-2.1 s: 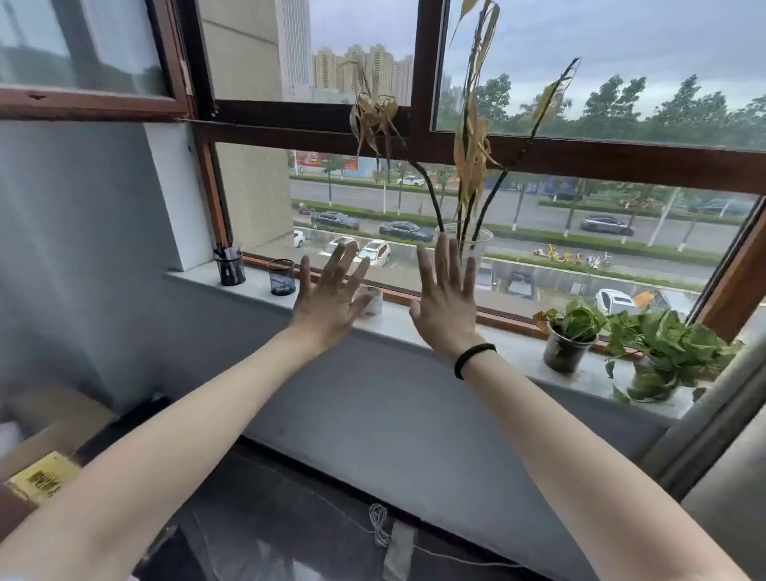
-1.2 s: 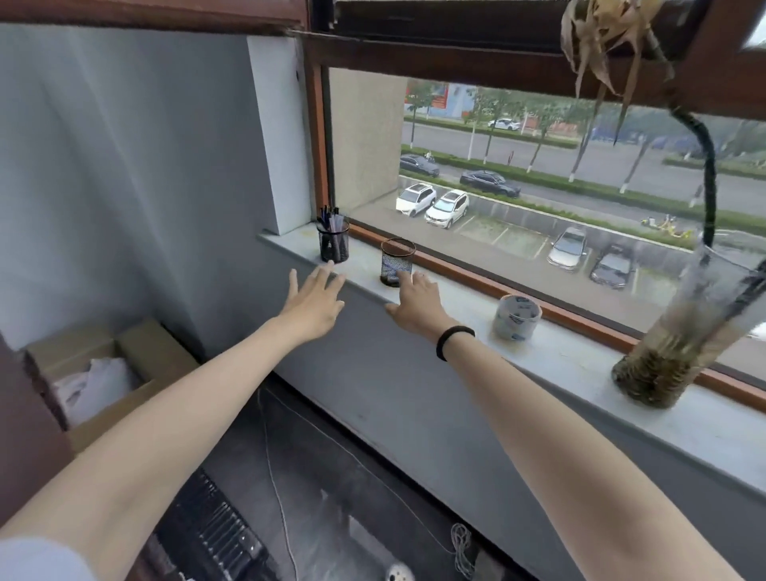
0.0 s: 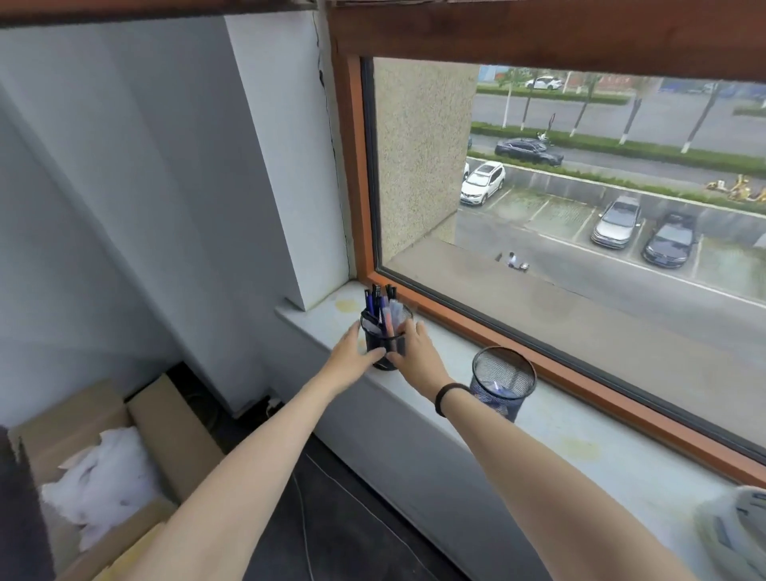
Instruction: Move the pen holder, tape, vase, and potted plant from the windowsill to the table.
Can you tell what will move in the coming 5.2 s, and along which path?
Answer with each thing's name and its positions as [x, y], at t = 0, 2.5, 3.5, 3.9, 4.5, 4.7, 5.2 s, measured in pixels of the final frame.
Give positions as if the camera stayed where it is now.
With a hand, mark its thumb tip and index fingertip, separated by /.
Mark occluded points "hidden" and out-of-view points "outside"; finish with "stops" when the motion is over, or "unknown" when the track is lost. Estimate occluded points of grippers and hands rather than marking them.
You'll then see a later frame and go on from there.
black mesh pen holder with pens: [385, 335] outside outside stops
black mesh cup with small blue and white items: [502, 383] [502, 383] [502, 383] [502, 383] [502, 383] [501, 388] [485, 376]
left hand: [384, 347]/[366, 320] outside outside outside [443, 529]/[459, 531] [460, 491]/[458, 478] [441, 473]/[442, 464]
right hand: [391, 352]/[398, 337] outside outside outside [530, 487]/[522, 440] [527, 443]/[514, 386] [507, 404]/[494, 395]

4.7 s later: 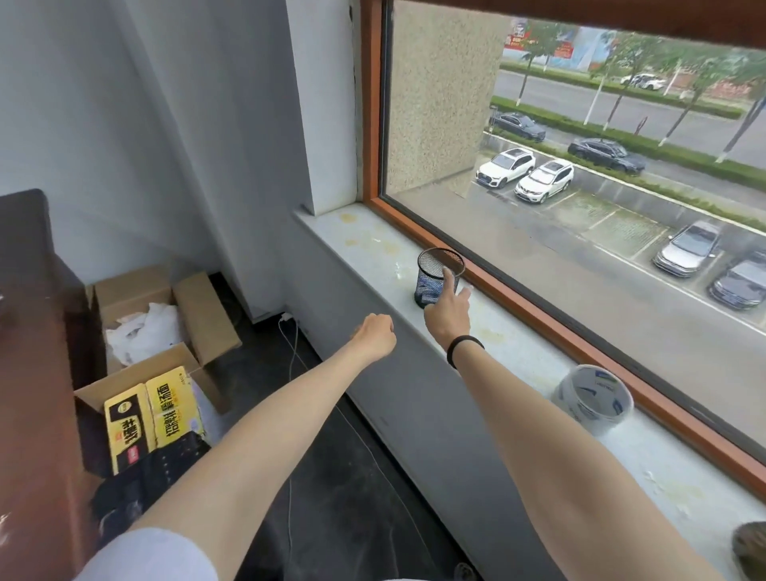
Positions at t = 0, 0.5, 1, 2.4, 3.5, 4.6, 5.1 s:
black mesh cup with small blue and white items: [438, 277] [429, 267] [324, 295] outside outside stops
left hand: [384, 331]/[388, 330] [376, 322]/[381, 322] [302, 289]/[306, 302] outside outside [527, 393]/[534, 378] [521, 387]/[531, 371]
right hand: [440, 309]/[444, 270] [435, 283]/[430, 277] [334, 313]/[331, 308] outside [88, 472]/[90, 457] [563, 407]/[584, 395] [589, 409]/[599, 400]

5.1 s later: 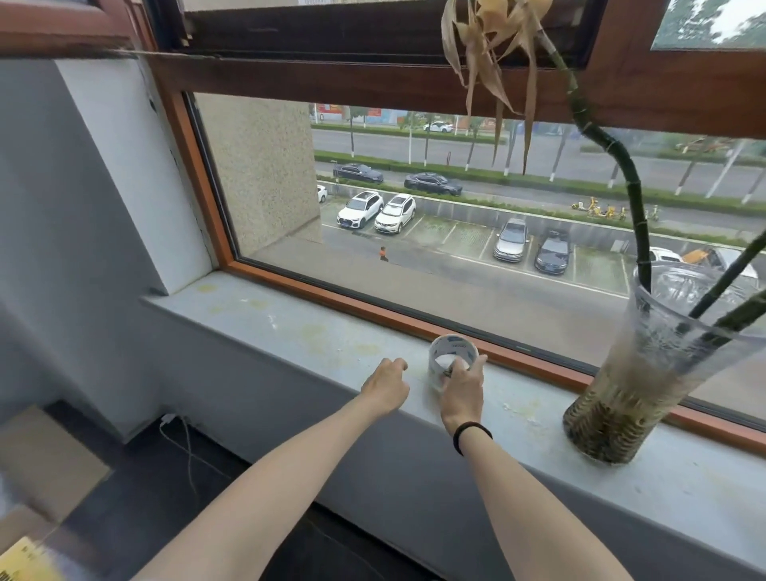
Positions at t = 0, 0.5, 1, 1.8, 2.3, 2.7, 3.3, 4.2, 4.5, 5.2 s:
roll of clear tape: [452, 361] [367, 336] [171, 408] outside hidden hidden hidden hidden hidden hidden
left hand: [398, 379]/[403, 364] [342, 329]/[335, 321] [133, 418]/[143, 431] unknown
right hand: [451, 376]/[456, 366] [360, 347]/[375, 348] [181, 435]/[193, 426] outside unknown

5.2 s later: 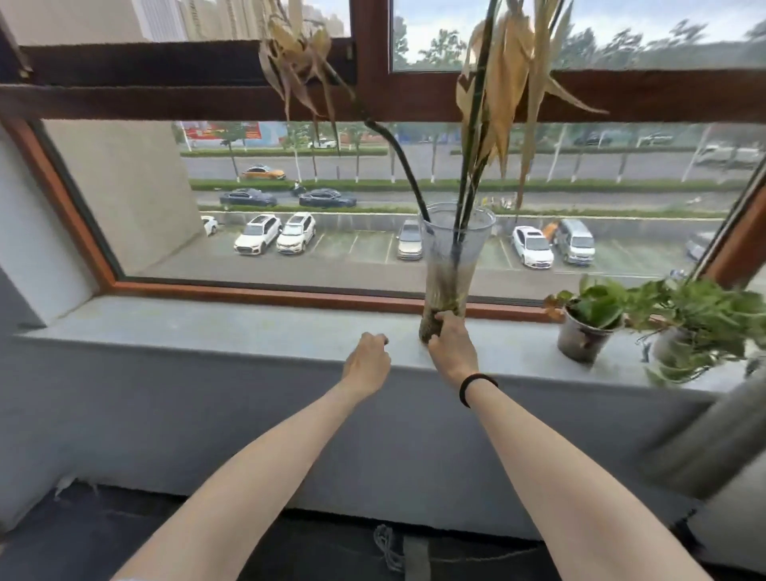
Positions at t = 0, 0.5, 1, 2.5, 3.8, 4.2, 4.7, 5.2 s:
glass vase with bamboo stalks: [451, 270] [451, 270] [451, 278] [268, 435] hidden hidden hidden outside
left hand: [377, 349]/[382, 338] [443, 257]/[426, 222] [461, 248]/[444, 239] [282, 394]/[239, 408] unknown
right hand: [436, 335]/[436, 320] [455, 267]/[498, 224] [451, 256]/[468, 236] [254, 407]/[280, 373] unknown

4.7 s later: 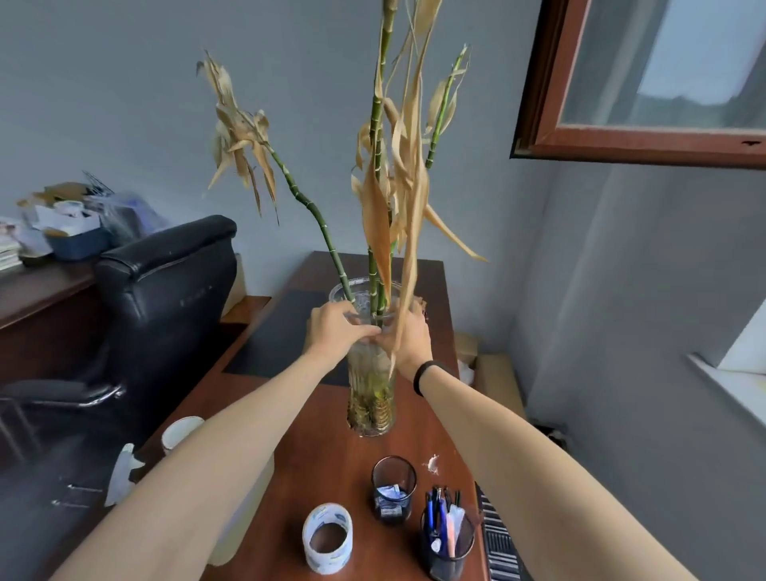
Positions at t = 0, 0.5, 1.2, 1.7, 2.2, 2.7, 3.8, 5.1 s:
glass vase with bamboo stalks: [371, 365] [358, 368] [346, 354] [340, 349] [340, 351] stops
left hand: [384, 327]/[360, 323] [360, 324]/[343, 323] [347, 321]/[335, 320] [339, 320]/[330, 320] [334, 320]/[330, 322] [331, 343]/[333, 306] outside unknown
right hand: [361, 335]/[387, 317] [345, 341]/[364, 322] [346, 322]/[355, 307] unknown

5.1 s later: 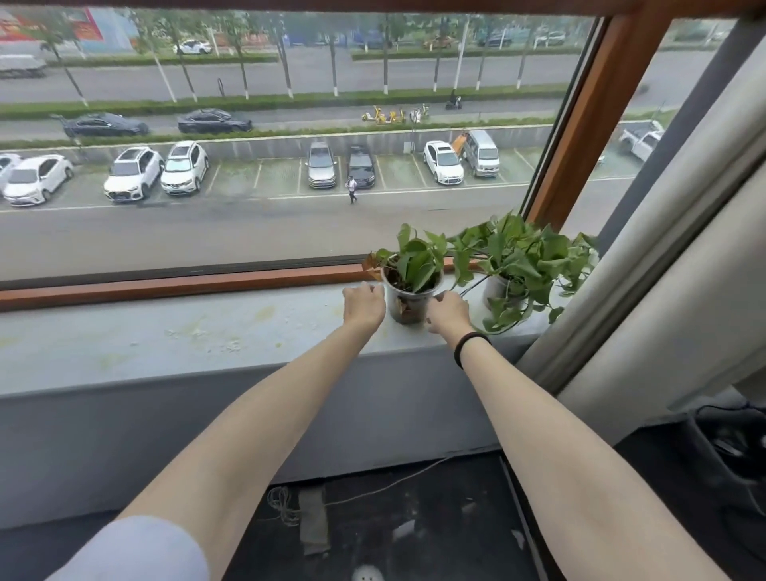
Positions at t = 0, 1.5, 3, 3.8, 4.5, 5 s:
small green plant in a clear pot: [410, 281] [47, 363] outside hidden hidden hidden
left hand: [374, 285]/[374, 299] outside unknown
right hand: [431, 303]/[427, 313] [71, 334]/[74, 364] outside unknown

